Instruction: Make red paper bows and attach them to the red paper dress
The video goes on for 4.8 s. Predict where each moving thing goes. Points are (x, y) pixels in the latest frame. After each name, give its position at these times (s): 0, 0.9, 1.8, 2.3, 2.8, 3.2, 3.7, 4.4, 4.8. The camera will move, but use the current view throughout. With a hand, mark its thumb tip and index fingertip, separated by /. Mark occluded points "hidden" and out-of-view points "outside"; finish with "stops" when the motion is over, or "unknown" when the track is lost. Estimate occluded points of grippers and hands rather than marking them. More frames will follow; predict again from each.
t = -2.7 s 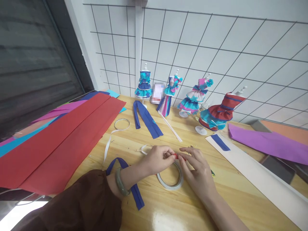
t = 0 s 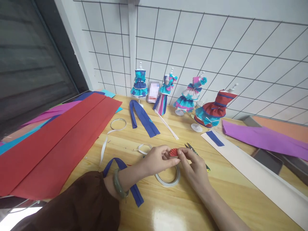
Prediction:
left hand: (179, 160)/(176, 159) (176, 152)/(173, 154) (175, 151)/(172, 151) (174, 149)/(171, 149) (174, 151)/(171, 150) (172, 150)/(170, 151) (172, 146)/(172, 149) (172, 150)/(171, 142) (174, 153)/(172, 142)
right hand: (179, 153)/(175, 154) (183, 148)/(179, 144) (181, 149)/(177, 146) (174, 154)/(171, 155) (174, 154)/(173, 152) (174, 155)/(172, 152) (176, 152)/(174, 151) (180, 150)/(177, 146) (176, 154)/(176, 144)

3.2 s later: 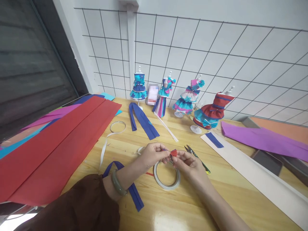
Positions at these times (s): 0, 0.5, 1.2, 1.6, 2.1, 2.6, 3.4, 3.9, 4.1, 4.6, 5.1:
left hand: (172, 153)/(170, 154) (171, 149)/(172, 152) (172, 153)/(170, 144) (174, 155)/(172, 145) (172, 155)/(170, 144) (169, 151)/(167, 139) (169, 150)/(166, 139) (174, 156)/(170, 143) stops
right hand: (173, 158)/(171, 154) (176, 155)/(174, 154) (180, 152)/(177, 148) (175, 156)/(176, 147) (177, 154)/(177, 146) (175, 156)/(176, 147) (173, 158)/(173, 149) (177, 154)/(177, 147) (180, 151)/(177, 147) (178, 152)/(176, 148) (177, 153)/(176, 148)

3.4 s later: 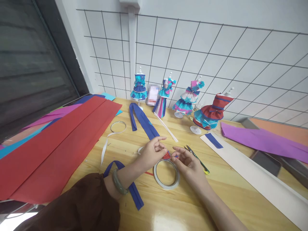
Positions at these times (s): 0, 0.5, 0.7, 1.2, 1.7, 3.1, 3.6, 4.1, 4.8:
red paper bow with blue stripe: (170, 156) (172, 153) (173, 154) (172, 154) (171, 154) (200, 139) (237, 100) (223, 97) (220, 97)
left hand: (169, 149)/(166, 139) (173, 156)/(170, 143) (173, 156)/(169, 143) (173, 157)/(171, 143) (173, 156)/(170, 143) (170, 149)/(167, 138) (202, 114)/(197, 105) (221, 103)/(215, 92) (224, 103)/(220, 93)
right hand: (173, 157)/(173, 148) (176, 154)/(177, 147) (180, 151)/(177, 147) (177, 152)/(176, 148) (177, 152)/(176, 148) (203, 140)/(202, 138) (240, 101)/(235, 103) (233, 98)/(229, 99) (230, 96)/(226, 96)

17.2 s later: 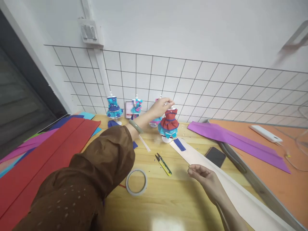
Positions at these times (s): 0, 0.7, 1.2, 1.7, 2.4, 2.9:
red paper bow with blue stripe: (171, 113) (150, 130) (155, 134) (153, 135) hidden hidden
mini mannequin in red paper dress: (169, 124) (147, 142) (150, 145) stops
left hand: (174, 104)/(175, 106) (144, 123)/(147, 124) (146, 129)/(150, 129) (148, 129)/(152, 129) (146, 128)/(150, 127) (144, 133)/(151, 125)
right hand: (189, 172)/(189, 169) (154, 176)/(155, 173) (147, 145)/(146, 143) (148, 141)/(144, 135) (150, 140)/(145, 134) (149, 138)/(145, 133)

